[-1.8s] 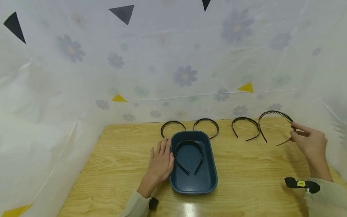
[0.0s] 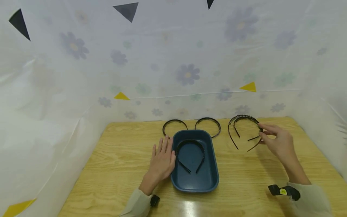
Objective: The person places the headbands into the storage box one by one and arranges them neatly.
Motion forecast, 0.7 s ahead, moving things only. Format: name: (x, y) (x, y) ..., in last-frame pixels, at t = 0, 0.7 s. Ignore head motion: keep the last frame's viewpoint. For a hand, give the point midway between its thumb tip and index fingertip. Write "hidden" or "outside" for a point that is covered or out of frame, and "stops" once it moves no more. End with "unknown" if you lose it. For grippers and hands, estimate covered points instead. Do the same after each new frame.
black toothed headband: (245, 128) (234, 130)
right hand: (261, 129) (249, 129)

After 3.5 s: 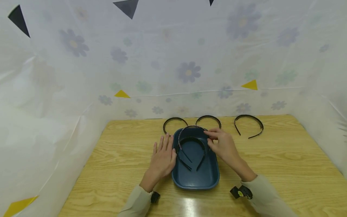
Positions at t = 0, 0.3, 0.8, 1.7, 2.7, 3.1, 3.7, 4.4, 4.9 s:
black toothed headband: (194, 140) (192, 142) (191, 146) (191, 148) stops
right hand: (208, 136) (206, 139) (203, 141) (202, 142) (202, 141) (202, 142) (200, 143) (201, 140) (215, 133)

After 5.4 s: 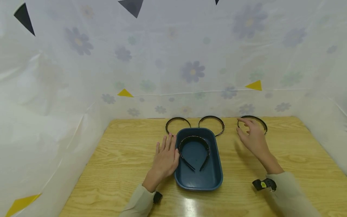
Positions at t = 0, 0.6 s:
right hand: (239, 124) (255, 122)

